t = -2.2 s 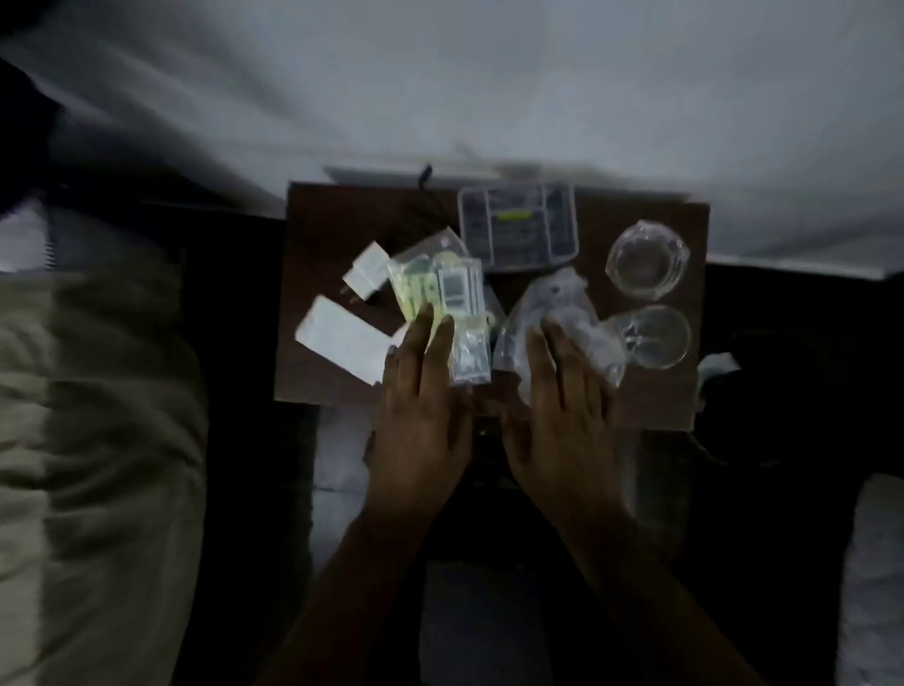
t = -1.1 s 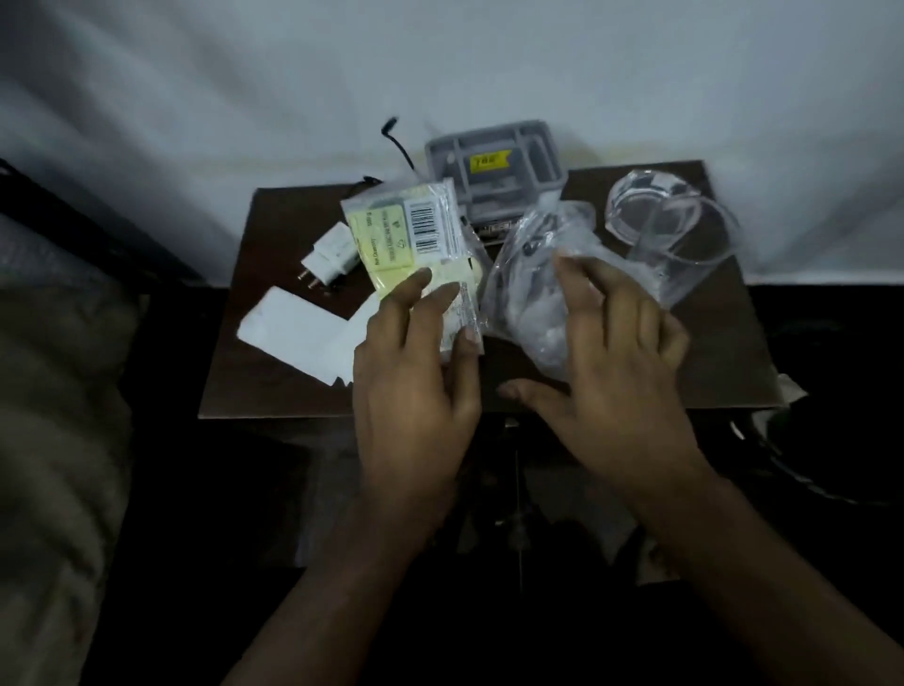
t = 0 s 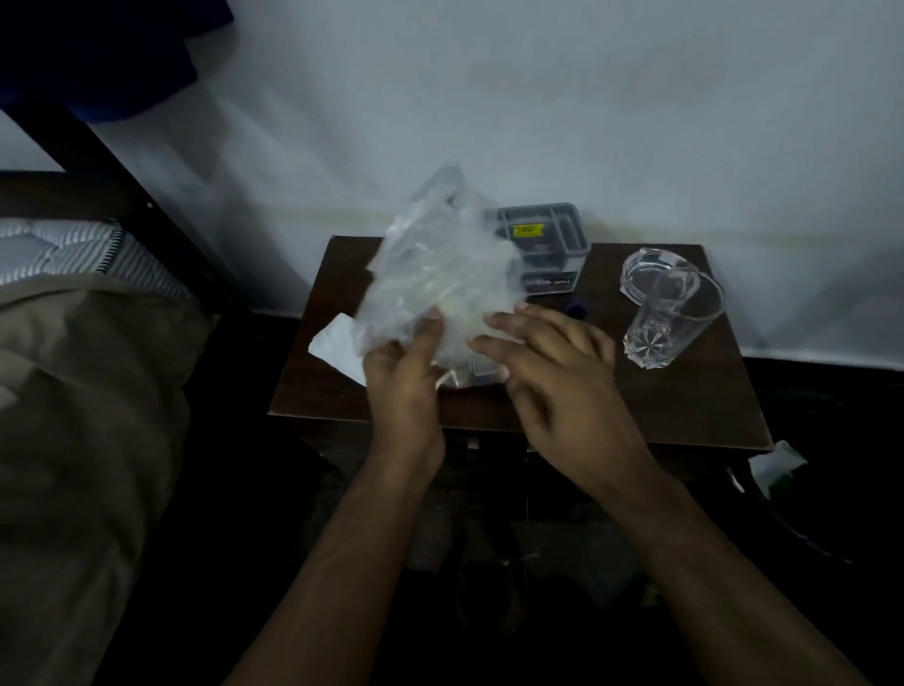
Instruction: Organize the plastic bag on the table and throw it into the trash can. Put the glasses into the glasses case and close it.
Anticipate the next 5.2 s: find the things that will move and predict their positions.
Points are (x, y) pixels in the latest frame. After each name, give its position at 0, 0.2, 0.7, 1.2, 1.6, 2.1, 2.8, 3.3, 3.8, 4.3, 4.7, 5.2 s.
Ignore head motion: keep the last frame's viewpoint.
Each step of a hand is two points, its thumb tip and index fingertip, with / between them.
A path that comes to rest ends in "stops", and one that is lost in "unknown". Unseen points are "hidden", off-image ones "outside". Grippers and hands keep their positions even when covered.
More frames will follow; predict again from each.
clear plastic bag: (438, 269) (345, 296) (362, 304) (426, 255) (673, 290) (873, 377) (843, 396) (880, 426) (825, 484) stops
yellow plastic packet with barcode: (469, 361) (469, 361) (460, 310) (588, 266) outside outside (840, 495) (809, 487) (781, 478) stops
folded white tissue: (428, 358) (428, 358) (428, 358) (428, 358) (428, 358) (428, 358) (428, 358) (428, 358) (428, 358) (428, 358) (428, 358) (444, 343)
left hand: (438, 316)/(436, 306) (354, 331)/(336, 330) (375, 336)/(369, 334) (434, 296)/(418, 295) (700, 358)/(652, 304) (876, 414)/(888, 395) (856, 443)/(852, 410) (884, 448)/(832, 421) (872, 432)/(830, 395) (660, 412)/(637, 376) (543, 347)/(501, 324) (482, 347)/(457, 344)
right hand: (515, 373)/(477, 339) (505, 331)/(516, 296) (483, 329)/(504, 300) (619, 291)/(642, 292) outside outside outside (903, 479)/outside (869, 434)/(898, 419) (688, 386)/(706, 357) (560, 351)/(580, 320) (501, 356)/(508, 334)

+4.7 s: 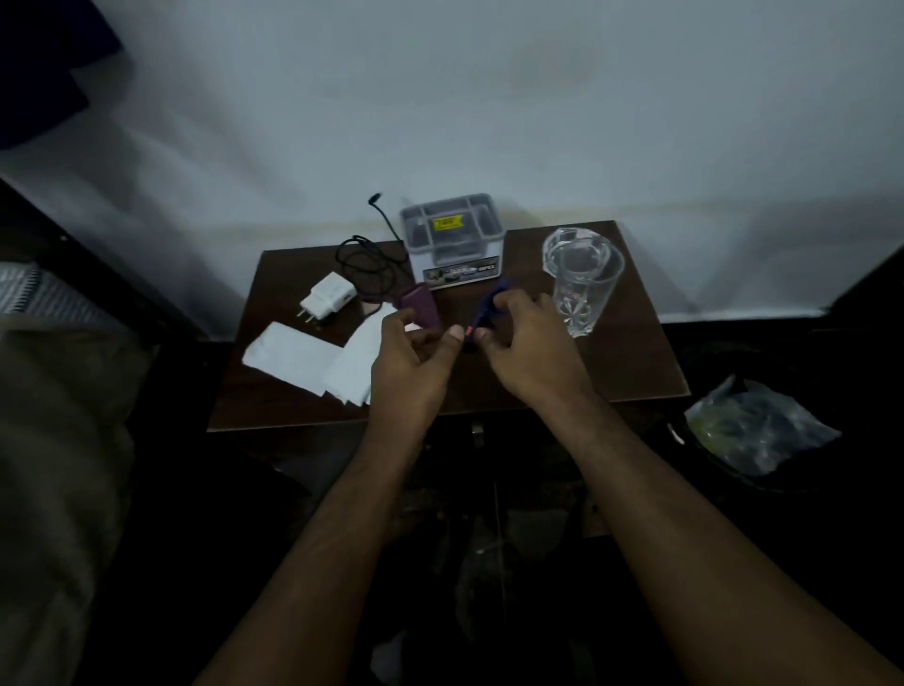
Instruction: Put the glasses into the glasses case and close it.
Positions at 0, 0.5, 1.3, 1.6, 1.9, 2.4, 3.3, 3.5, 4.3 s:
purple glasses case: (415, 311) (415, 311) (428, 306) (433, 274) (411, 312) (397, 317) (400, 337) (403, 334) (430, 314)
blue glasses: (490, 304) (490, 304) hidden hidden hidden (492, 301) (482, 328) (463, 282) (408, 318)
folded white tissue: (362, 354) (379, 338) (370, 351) (366, 359) (330, 373) stops
left hand: (458, 323)/(420, 308) (406, 333)/(387, 336) (404, 329)/(365, 339) (395, 320)/(379, 339) (371, 312)/(392, 324) (370, 333)/(371, 322) (369, 347)/(368, 333) (373, 349)/(374, 333) (411, 348)/(416, 333)
right hand: (477, 327)/(495, 297) (429, 342)/(435, 320) (464, 326)/(449, 294) (475, 292)/(464, 249) (432, 328)/(423, 293) (462, 344)/(468, 314) (495, 343)/(503, 340) (476, 301)/(482, 300) (418, 341)/(411, 342)

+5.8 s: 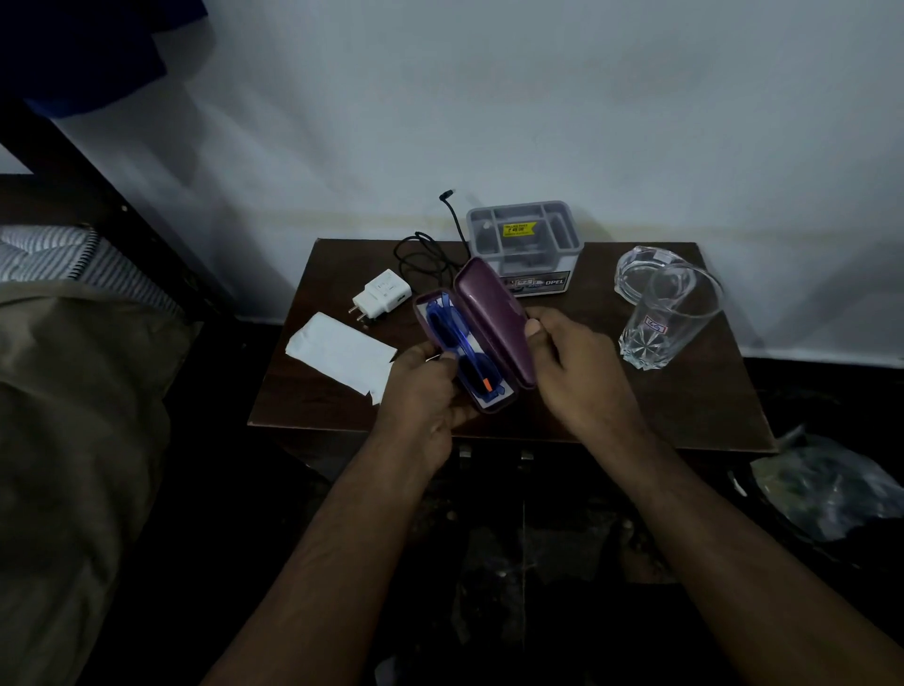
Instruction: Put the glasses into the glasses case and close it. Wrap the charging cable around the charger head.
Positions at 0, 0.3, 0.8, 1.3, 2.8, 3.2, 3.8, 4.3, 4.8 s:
purple glasses case: (480, 334) (469, 333) (456, 333) (456, 338) (564, 378) stops
white charger head: (381, 296) (381, 296) (381, 296) (381, 296) (381, 296) (383, 287) (385, 266) (323, 241) (200, 267)
black charging cable: (428, 259) (428, 259) (428, 259) (428, 259) (428, 259) (428, 259) (422, 248) (379, 204) (392, 242)
left hand: (458, 356)/(464, 343) (455, 356)/(458, 337) (470, 328)/(458, 332) (473, 334)/(462, 338) (425, 321)/(422, 322) (392, 306)/(378, 272) (399, 267)/(368, 251) (327, 203)/(318, 183) (93, 122)/(153, 152)
right hand: (532, 322)/(516, 314) (507, 334)/(492, 312) (471, 401)/(478, 329) (471, 401)/(483, 308) (472, 358)/(473, 322) (426, 334)/(426, 295) (452, 295)/(437, 271) (392, 251)/(356, 215) (410, 420)/(450, 374)

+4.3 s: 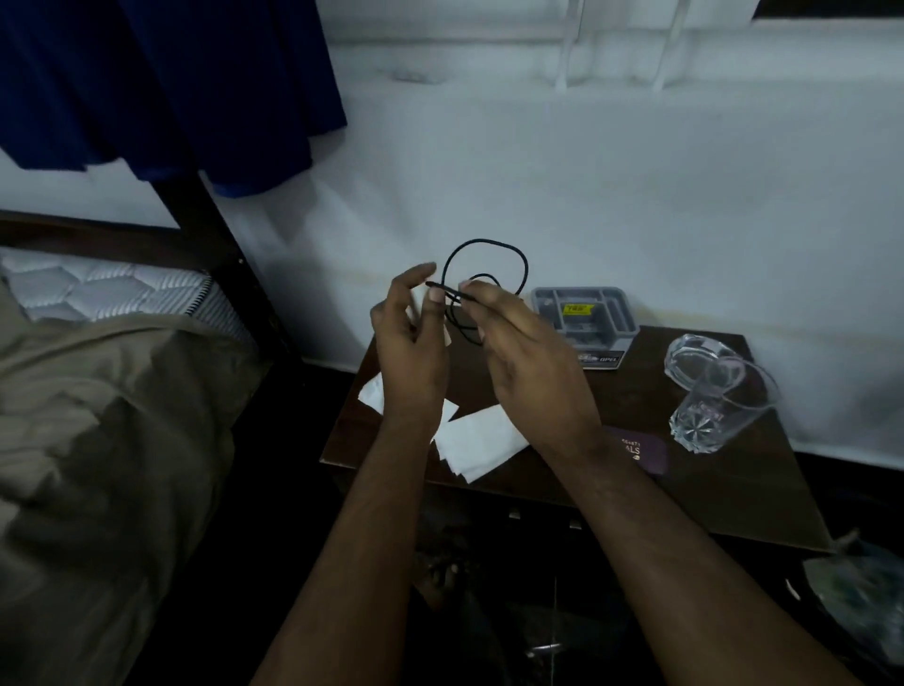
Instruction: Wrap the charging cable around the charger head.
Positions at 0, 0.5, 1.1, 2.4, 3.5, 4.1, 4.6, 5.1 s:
white charger head: (428, 311) (455, 360) (463, 617) (524, 644) (464, 609) (434, 590) (507, 587) (538, 609)
black charging cable: (482, 287) (560, 340) (572, 550) (555, 540) (519, 578) (548, 618) (571, 588) (586, 591)
left hand: (439, 283)/(430, 265) (428, 272)/(461, 291) (453, 501)/(481, 513) (580, 626)/(552, 626) (480, 534)/(474, 543) (471, 543)/(469, 550) (478, 523)/(537, 548) (541, 549)/(548, 536)
right hand: (491, 327)/(463, 295) (525, 475)/(579, 441) (609, 652)/outside (660, 538)/(635, 561) (540, 631)/(526, 663) (641, 609)/outside (577, 597)/(576, 598) (594, 568)/(583, 573)

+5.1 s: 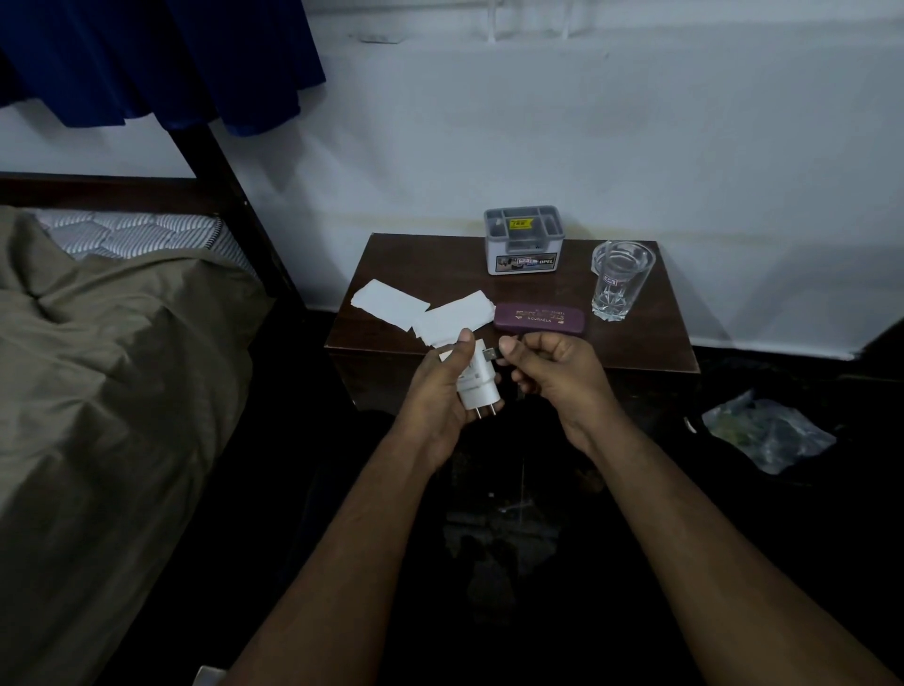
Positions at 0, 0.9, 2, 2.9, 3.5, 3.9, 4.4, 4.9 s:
white charger head: (473, 376) (485, 386) (493, 340) (475, 354) (503, 372) (500, 363) (473, 348) (460, 346)
black charging cable: (503, 365) (514, 369) (491, 310) (482, 326) (508, 343) (490, 335) (455, 318) (443, 316)
left hand: (471, 333)/(483, 346) (491, 358)/(488, 360) (488, 332)/(499, 323) (480, 346)/(478, 339) (510, 350)/(509, 362) (493, 331)/(512, 352) (463, 322)/(457, 333) (456, 323)/(448, 325)
right hand: (504, 342)/(500, 353) (505, 354)/(508, 373) (503, 359)/(481, 346) (492, 364)/(491, 367) (510, 335)/(509, 340) (498, 350)/(494, 349) (483, 367)/(462, 370) (455, 396)/(473, 414)

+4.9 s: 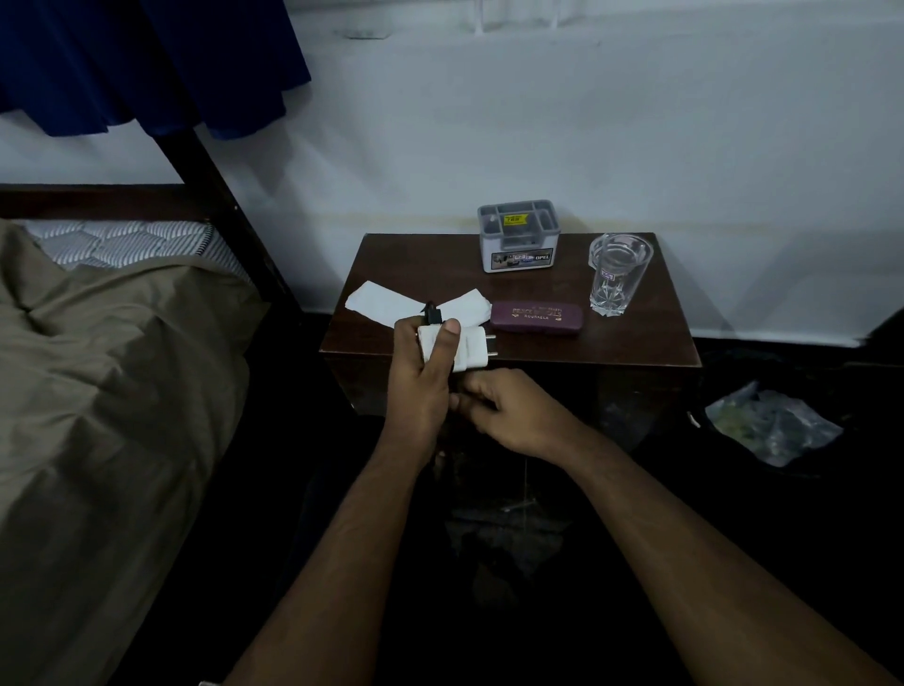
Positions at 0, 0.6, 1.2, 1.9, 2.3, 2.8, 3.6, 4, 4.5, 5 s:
white charger head: (453, 348) (464, 368) (488, 372) (440, 371) (460, 374) (493, 384) (445, 354) (446, 353) (436, 342) (455, 369)
black charging cable: (435, 318) (462, 338) (477, 345) (418, 346) (457, 347) (482, 363) (425, 336) (431, 338) (429, 330) (455, 365)
left hand: (449, 325)/(441, 327) (472, 344)/(470, 355) (490, 343)/(503, 348) (433, 335)/(419, 355) (473, 344)/(471, 352) (517, 350)/(507, 376) (433, 323)/(441, 338) (459, 330)/(432, 332) (471, 332)/(430, 317) (449, 317)/(459, 367)
right hand: (450, 399)/(469, 418) (476, 361)/(484, 358) (493, 344)/(487, 351) (455, 409)/(458, 409) (468, 379)/(481, 378) (497, 338)/(504, 341) (461, 403)/(463, 400) (455, 404)/(455, 409) (447, 400)/(458, 421) (460, 379)/(469, 383)

